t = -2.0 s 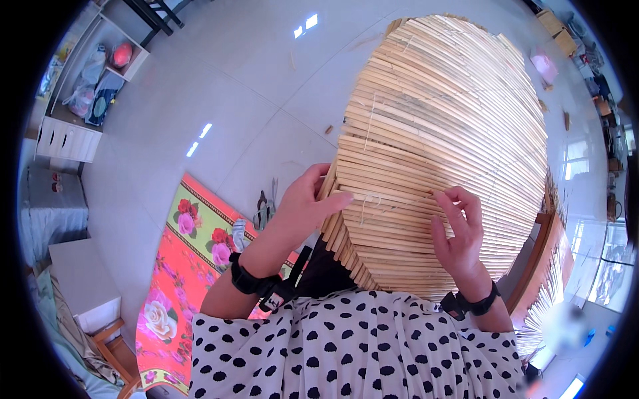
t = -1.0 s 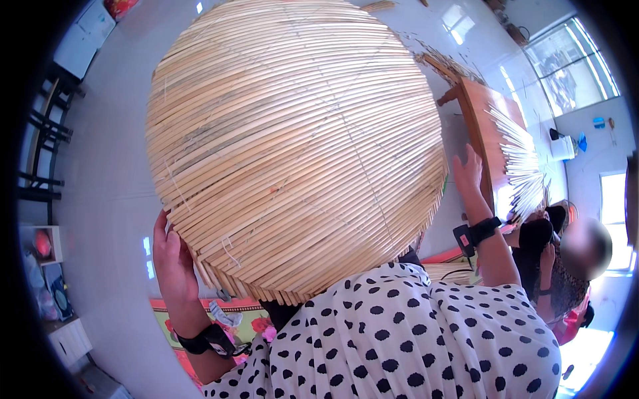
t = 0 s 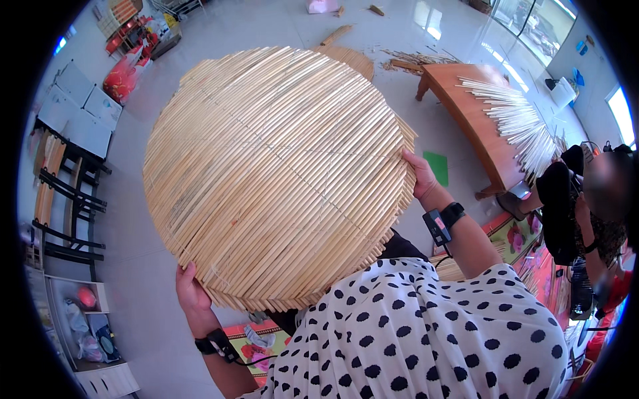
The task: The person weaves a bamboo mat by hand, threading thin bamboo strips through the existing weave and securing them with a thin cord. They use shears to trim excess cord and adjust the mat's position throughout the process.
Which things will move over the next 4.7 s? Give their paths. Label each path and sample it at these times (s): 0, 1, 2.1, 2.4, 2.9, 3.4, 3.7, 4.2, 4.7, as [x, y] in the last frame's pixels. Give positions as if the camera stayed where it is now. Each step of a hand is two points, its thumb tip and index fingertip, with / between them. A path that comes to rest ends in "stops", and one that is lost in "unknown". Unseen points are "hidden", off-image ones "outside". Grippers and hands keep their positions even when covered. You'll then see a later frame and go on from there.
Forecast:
round woven bamboo mat: [279, 168] [252, 134] [249, 153] [246, 157] [215, 186] [211, 230] [212, 241] stops
left hand: [191, 261]/[190, 244] [230, 223]/[202, 203] [331, 206]/[287, 176] [316, 197]/[279, 174] [213, 210]/[211, 191] [199, 263]/[179, 239] [198, 271]/[176, 245] [192, 270]/[175, 252] [190, 273]/[174, 255]
right hand: [402, 149]/[386, 150] [317, 100]/[313, 88] [276, 123]/[279, 118] [283, 142]/[284, 136] [250, 237]/[247, 201] [261, 311]/[228, 282] [298, 308]/[284, 296] [337, 280]/[324, 269] [310, 273]/[305, 261]

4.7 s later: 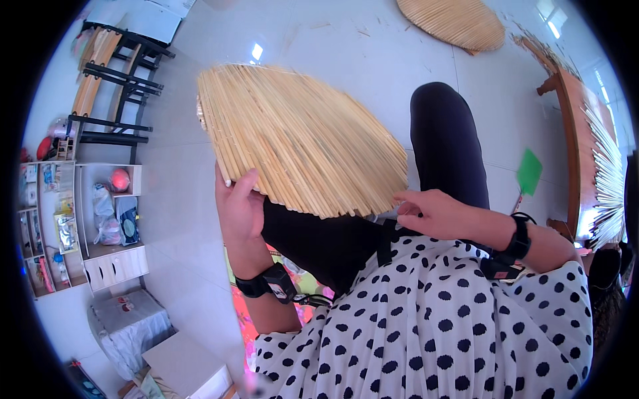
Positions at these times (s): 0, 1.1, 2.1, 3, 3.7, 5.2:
round woven bamboo mat: [300, 143] [289, 124] [282, 132] [308, 130] [304, 97] [346, 53]
left hand: [250, 171]/[233, 144] [270, 221]/[232, 184] [307, 247]/[257, 219] [326, 206]/[276, 162] [402, 188]/[330, 132] [433, 194]/[412, 136]
right hand: [403, 221]/[397, 202] [385, 191]/[385, 197] [389, 183]/[392, 188] [378, 187]/[382, 182] [295, 58]/[319, 38] [403, 65]/[401, 33]

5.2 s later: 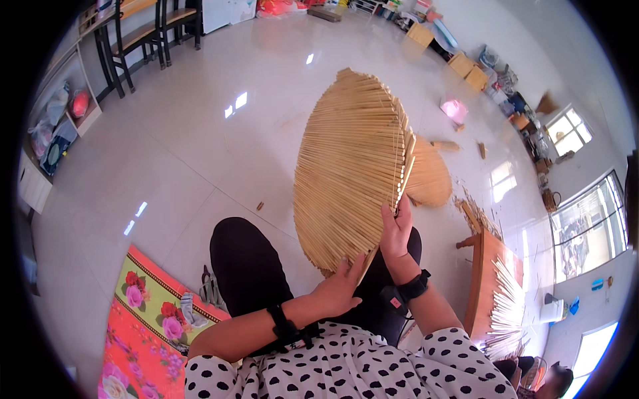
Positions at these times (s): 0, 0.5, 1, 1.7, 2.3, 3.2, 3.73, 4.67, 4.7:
round woven bamboo mat: [349, 175] [354, 176] [352, 175] [353, 181] [392, 168] [387, 151] [360, 137] [345, 198] [343, 200]
left hand: [358, 301]/[359, 255] [363, 298]/[362, 258] [376, 280]/[365, 239] [370, 288]/[361, 247] [298, 224]/[274, 212] [243, 213]/[254, 178] [262, 265]/[250, 221] [278, 292]/[271, 258] [271, 288]/[268, 257]
right hand: [383, 205]/[394, 183] [388, 227]/[398, 206] [393, 230]/[403, 209] [403, 209]/[409, 190] [489, 212]/[477, 198] [493, 236]/[481, 219] [477, 198]/[467, 189] [473, 189]/[457, 192] [473, 189]/[457, 193]

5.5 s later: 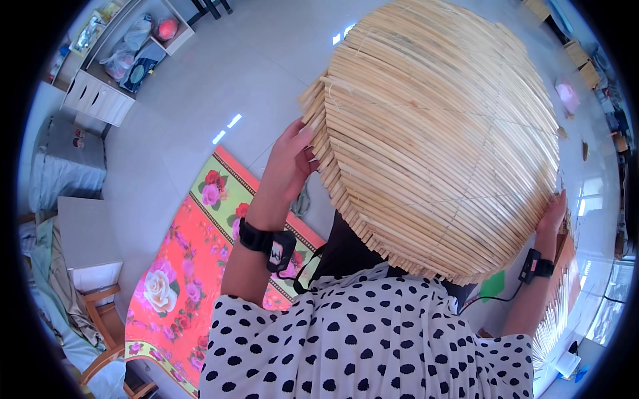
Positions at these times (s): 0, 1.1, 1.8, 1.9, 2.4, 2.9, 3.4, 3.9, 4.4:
round woven bamboo mat: [444, 140] [442, 148] [437, 167] [440, 165] [442, 156] [436, 155] stops
left hand: [309, 126]/[317, 116] [333, 168]/[331, 144] [356, 216]/[353, 194] [361, 224]/[358, 202] [321, 224]/[325, 211] [328, 199]/[324, 191] [331, 198]/[331, 189] [329, 198]/[331, 190] [326, 202]/[338, 193]
right hand: [564, 191]/[547, 188] [553, 171]/[541, 166] [505, 175]/[502, 156] [449, 200]/[446, 171] [387, 228]/[384, 190] [386, 234]/[384, 195] stops

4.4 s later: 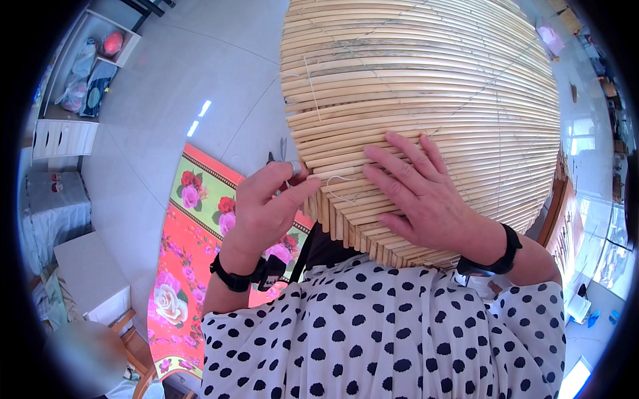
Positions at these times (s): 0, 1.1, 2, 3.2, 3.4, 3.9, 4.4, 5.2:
left hand: [302, 191]/[314, 178] [315, 191]/[307, 177] [317, 186]/[317, 179] [344, 171]/[342, 148] [344, 173]/[339, 150] [347, 171]/[344, 145] [326, 165]/[335, 145] [338, 171]/[335, 148]

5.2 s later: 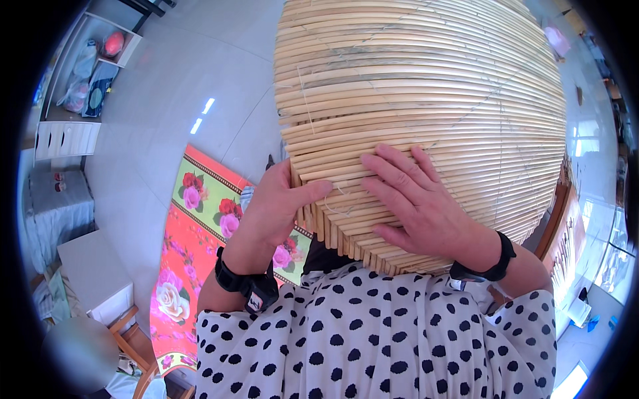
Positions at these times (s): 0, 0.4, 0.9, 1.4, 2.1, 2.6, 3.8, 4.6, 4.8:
left hand: [330, 184]/[329, 157] [335, 184]/[331, 157] [331, 181]/[327, 156] [331, 184]/[325, 159] [333, 185]/[328, 157] [334, 184]/[330, 154] [307, 184]/[321, 160] [330, 194]/[321, 161] [328, 188]/[321, 161]
right hand: [380, 228]/[362, 183] [378, 227]/[360, 187] [384, 227]/[362, 190] [428, 241]/[411, 215] [398, 222]/[379, 194] [384, 225]/[358, 187] stops

